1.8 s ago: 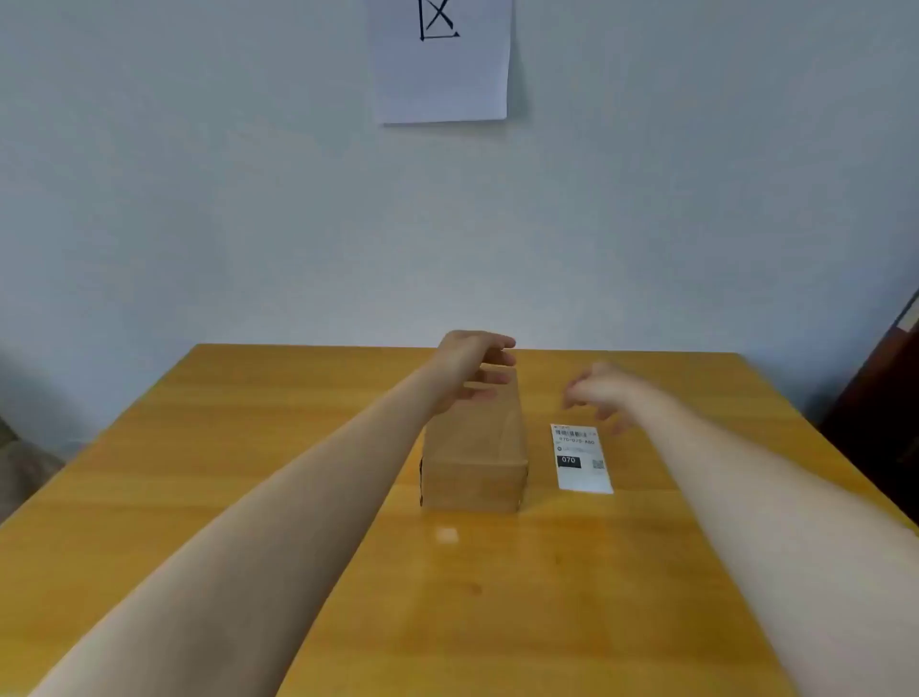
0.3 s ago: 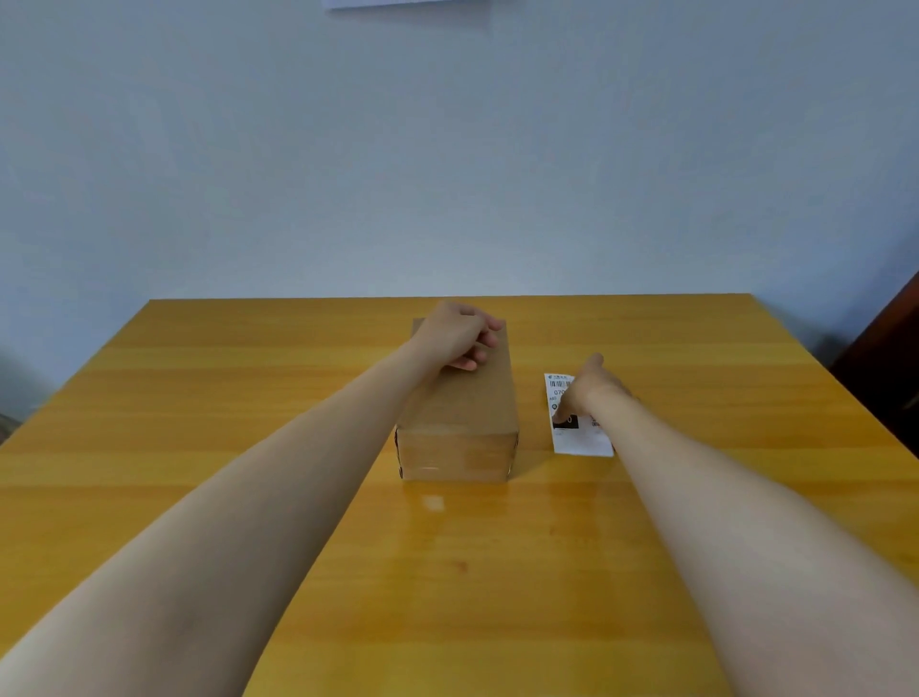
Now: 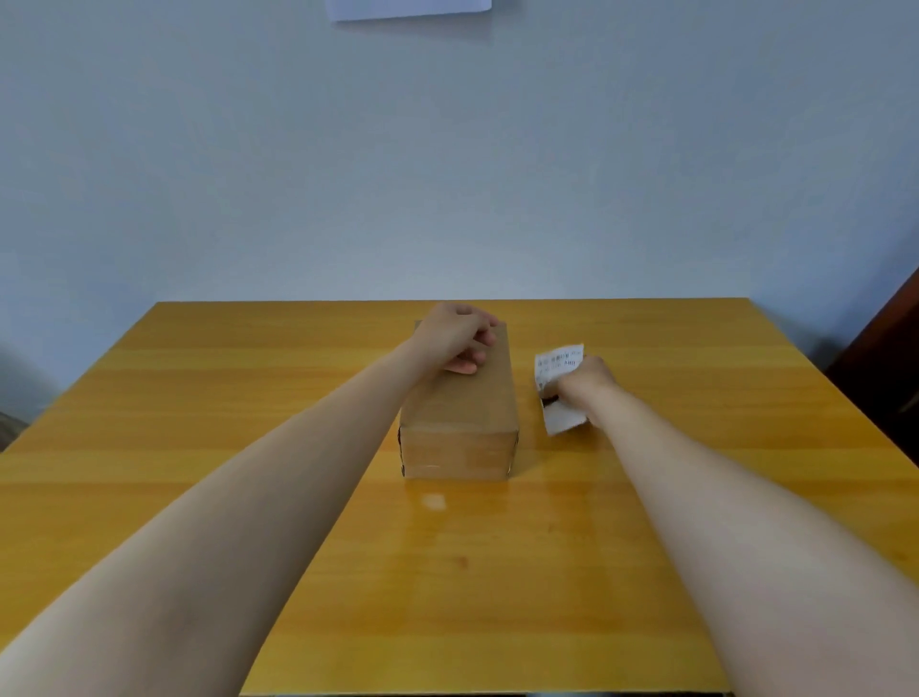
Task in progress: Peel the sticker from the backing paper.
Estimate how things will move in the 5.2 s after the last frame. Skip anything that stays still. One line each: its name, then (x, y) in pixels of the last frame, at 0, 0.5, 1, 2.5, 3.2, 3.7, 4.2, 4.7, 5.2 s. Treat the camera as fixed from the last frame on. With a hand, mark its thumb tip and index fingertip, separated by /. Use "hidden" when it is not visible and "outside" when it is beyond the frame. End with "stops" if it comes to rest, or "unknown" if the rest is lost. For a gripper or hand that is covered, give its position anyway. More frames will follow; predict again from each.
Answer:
white printed shipping label sticker: (561, 388) (471, 293) (446, 274) (450, 321) (444, 326) (446, 321) (457, 298) (463, 279) (468, 274)
white backing paper: hidden hidden hidden (439, 330) (432, 338) (431, 330) (438, 322) (433, 300) (431, 287)
left hand: (481, 325)/(493, 328) (445, 266)/(445, 273) (451, 272)/(454, 272) (455, 266)/(468, 269) (452, 275)/(462, 288) (454, 265)/(462, 286) (445, 276)/(453, 278) (426, 272)/(438, 276) (408, 274)/(420, 281)
right hand: (539, 391)/(558, 374) (471, 292)/(496, 268) (450, 261)/(452, 276) (475, 265)/(466, 271) (461, 267)/(458, 276) (469, 271)/(465, 277) (478, 267)/(477, 272) (489, 259)/(482, 271) (499, 265)/(492, 274)

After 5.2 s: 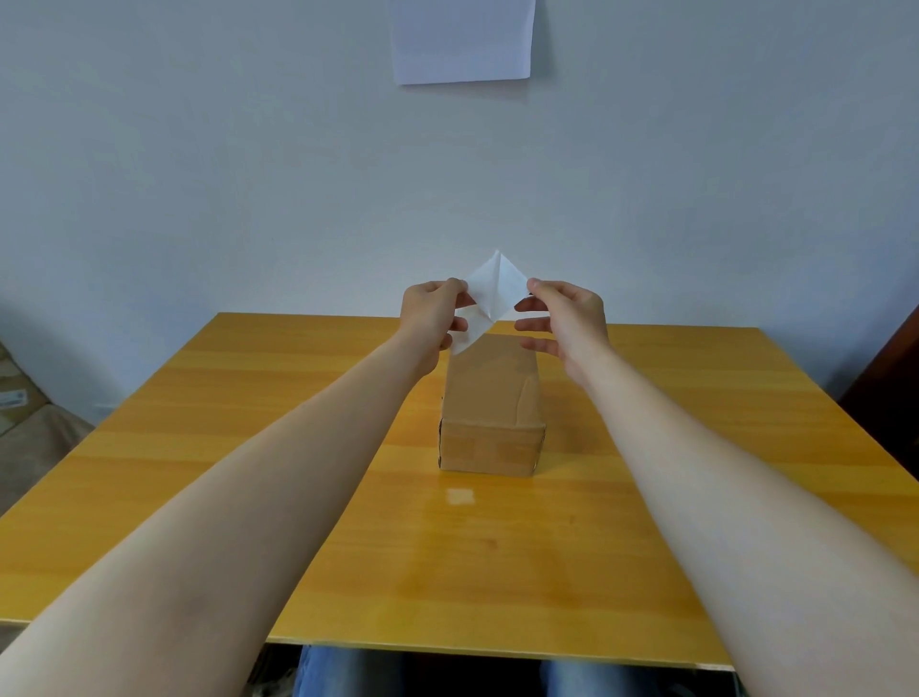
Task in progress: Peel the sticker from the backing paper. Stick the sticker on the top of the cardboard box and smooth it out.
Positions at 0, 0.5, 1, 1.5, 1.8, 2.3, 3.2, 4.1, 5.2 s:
white printed shipping label sticker: (508, 289) (520, 286) (534, 286) (538, 290) (541, 292) (572, 306) (530, 315) (495, 316) (495, 364)
white backing paper: (478, 297) (480, 294) (481, 296) (472, 294) (462, 295) (442, 304) (353, 385) stops
left hand: (455, 288)/(464, 296) (446, 284)/(453, 288) (436, 291)/(447, 290) (419, 297)/(431, 295) (415, 303)/(423, 299) (401, 308)/(408, 302) (481, 298)/(482, 289) (477, 300)/(486, 296) (477, 360)/(462, 351)
right hand: (533, 283)/(526, 291) (551, 287)/(545, 294) (571, 294)/(565, 302) (582, 299)/(576, 304) (588, 302)/(578, 307) (606, 315)/(594, 316) (571, 308)/(553, 306) (514, 315)/(516, 316) (509, 362)/(519, 372)

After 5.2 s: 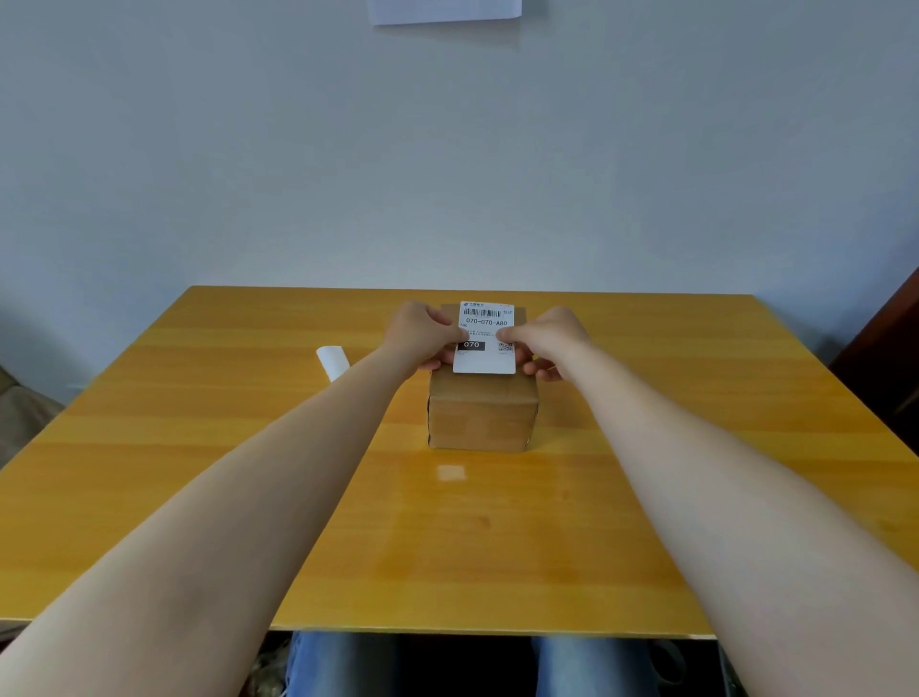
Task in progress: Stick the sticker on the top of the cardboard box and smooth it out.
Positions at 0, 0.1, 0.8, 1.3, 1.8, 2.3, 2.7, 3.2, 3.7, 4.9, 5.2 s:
left hand: (467, 333)/(450, 324) (467, 333)/(450, 326) (467, 340)/(454, 344) (466, 341)/(453, 343) (470, 339)/(456, 347) (477, 339)/(459, 341) (478, 337)/(459, 342) (486, 338)/(440, 335) (480, 336)/(453, 348) (476, 318)/(424, 322) (477, 315)/(428, 319)
right hand: (501, 335)/(511, 345) (500, 336)/(510, 347) (493, 338)/(515, 349) (494, 339)/(517, 353) (487, 338)/(515, 350) (485, 338)/(513, 350) (485, 339)/(513, 350) (481, 338)/(519, 337) (472, 340)/(513, 332) (475, 319)/(519, 323) (474, 315)/(506, 318)

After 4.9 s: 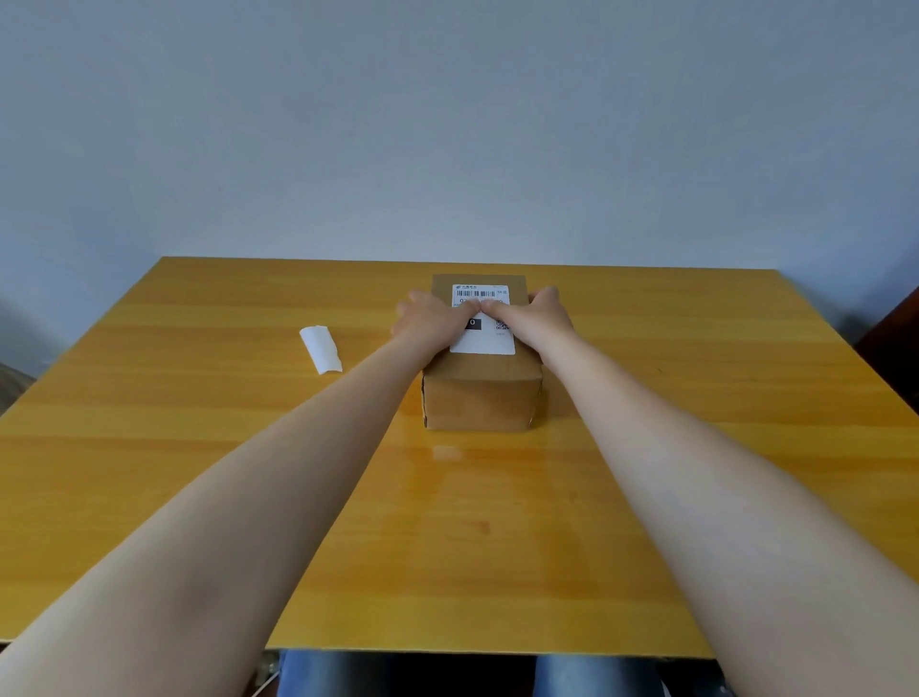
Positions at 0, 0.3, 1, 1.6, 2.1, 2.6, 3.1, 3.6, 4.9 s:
left hand: (476, 297)/(417, 301) (476, 294)/(423, 297) (467, 294)/(434, 265) (474, 293)/(448, 269) (479, 298)/(449, 268) (468, 288)/(451, 272) (477, 296)/(447, 272) (479, 281)/(453, 275) (478, 289)/(445, 270)
right hand: (475, 300)/(523, 303) (473, 295)/(509, 296) (482, 295)/(522, 258) (479, 293)/(505, 268) (480, 301)/(505, 269) (486, 289)/(504, 271) (478, 298)/(509, 270) (486, 280)/(504, 270) (473, 288)/(506, 268)

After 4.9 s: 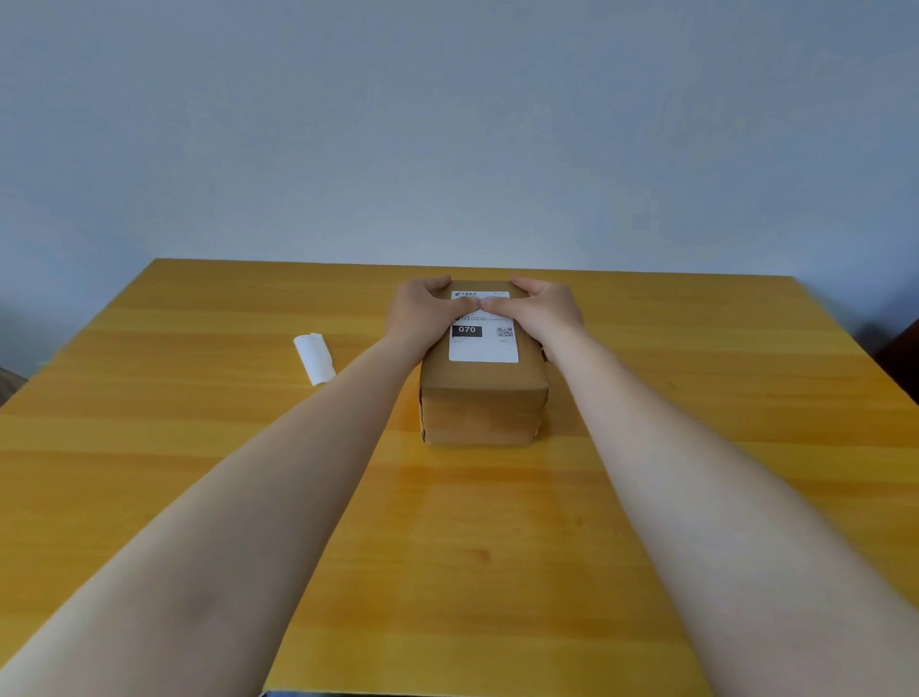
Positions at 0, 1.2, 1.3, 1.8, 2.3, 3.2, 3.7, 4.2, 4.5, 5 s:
left hand: (480, 299)/(445, 277) (481, 312)/(446, 276) (480, 314)/(467, 284) (480, 319)/(472, 311) (477, 310)/(435, 302) (473, 312)/(466, 295) (472, 314)/(476, 308) (473, 311)/(451, 324) (472, 303)/(427, 305) (467, 284)/(414, 286)
right hand: (475, 298)/(510, 275) (481, 311)/(505, 279) (485, 316)/(495, 287) (483, 319)/(493, 313) (487, 310)/(515, 288) (482, 308)/(487, 295) (480, 313)/(480, 314) (469, 313)/(494, 306) (466, 303)/(497, 307) (477, 281)/(515, 301)

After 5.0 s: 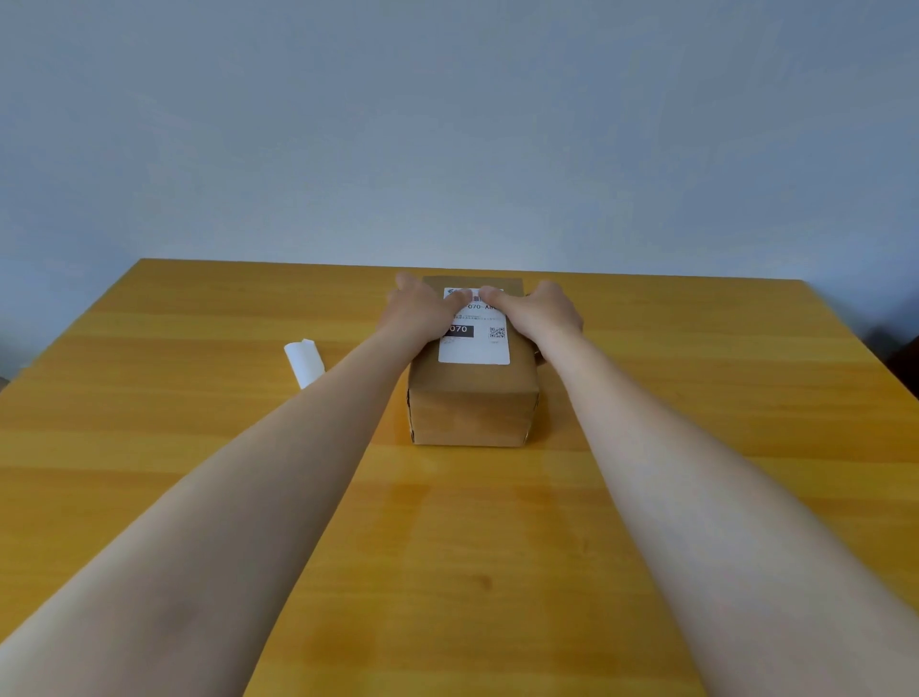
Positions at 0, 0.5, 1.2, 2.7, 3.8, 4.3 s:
left hand: (467, 290)/(411, 291) (482, 304)/(426, 306) (444, 313)/(427, 308) (474, 318)/(448, 311) (478, 321)/(423, 312) (471, 346)/(453, 334)
right hand: (478, 287)/(517, 307) (465, 306)/(495, 316) (498, 315)/(497, 314) (465, 317)/(491, 312) (469, 329)/(506, 322) (475, 352)/(491, 336)

